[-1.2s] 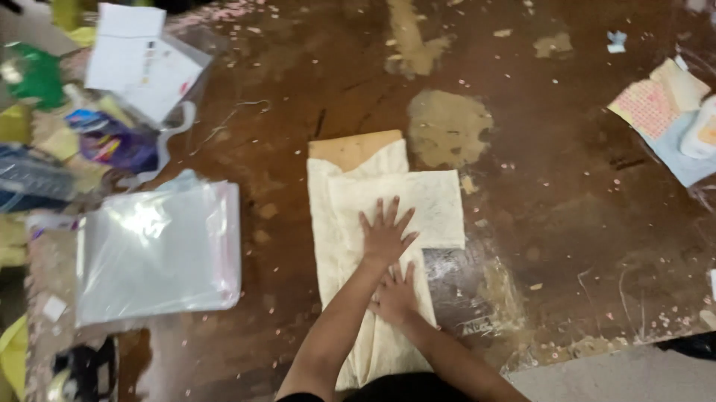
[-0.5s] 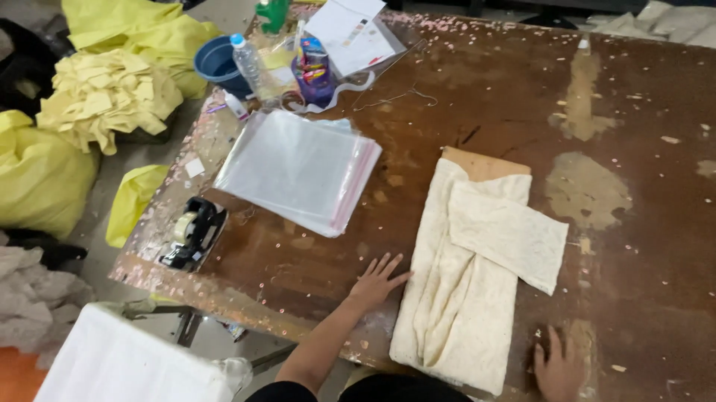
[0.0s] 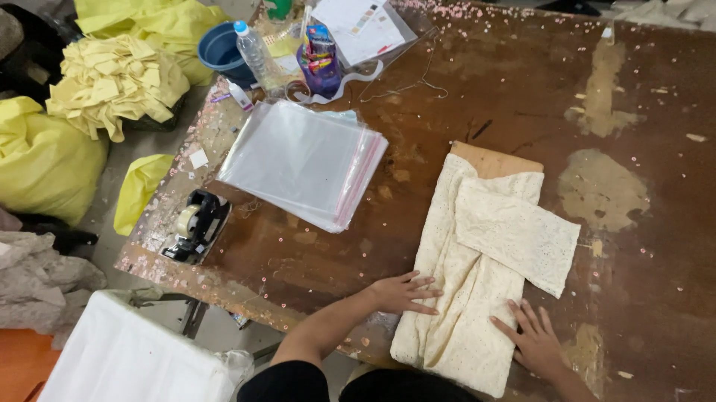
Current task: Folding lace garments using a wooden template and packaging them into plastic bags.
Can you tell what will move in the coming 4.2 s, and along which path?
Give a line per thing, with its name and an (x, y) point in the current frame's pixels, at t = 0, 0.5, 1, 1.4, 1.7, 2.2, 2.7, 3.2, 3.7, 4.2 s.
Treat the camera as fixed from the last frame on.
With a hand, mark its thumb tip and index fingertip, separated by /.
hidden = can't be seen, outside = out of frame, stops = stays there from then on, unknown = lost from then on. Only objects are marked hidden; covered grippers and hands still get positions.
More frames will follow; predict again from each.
cream lace garment: (475, 274) (490, 214) (484, 196) (498, 203) (475, 272) (474, 281) (475, 279) (480, 279) (480, 285) (496, 282)
wooden template board: (493, 163) (493, 163) (481, 150) (469, 246) (458, 338) (460, 353) (464, 353) (481, 352) (498, 355) (554, 323)
left hand: (402, 302)/(437, 312) (445, 211)/(437, 218) (446, 179)/(421, 177) (431, 214)/(421, 194) (401, 288)/(414, 279) (420, 295)/(418, 290) (420, 294)/(422, 288) (428, 295)/(427, 287) (432, 299)/(420, 293) (537, 266)/(545, 251)
right hand: (520, 348)/(494, 317) (529, 236)/(534, 252) (513, 203)/(528, 211) (518, 212)/(532, 213) (540, 304)/(536, 294) (536, 320)/(534, 326) (537, 315)/(537, 311) (521, 317)/(519, 319) (520, 313)/(520, 317) (582, 294)/(599, 292)

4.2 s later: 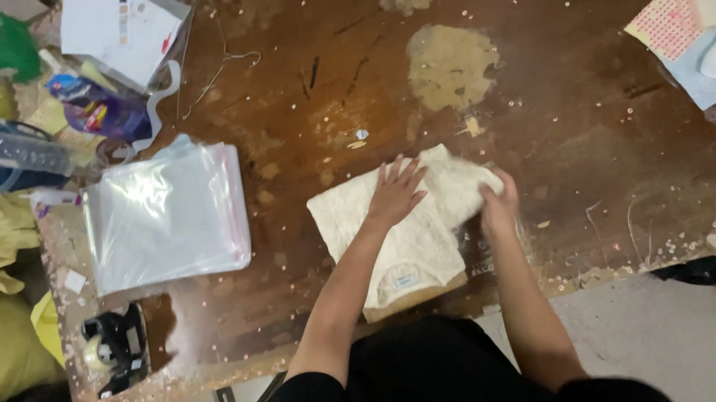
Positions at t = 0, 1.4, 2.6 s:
left hand: (424, 190)/(425, 169) (403, 192)/(413, 180) (404, 225)/(406, 205)
right hand: (480, 184)/(493, 171) (423, 275)/(420, 270) unknown

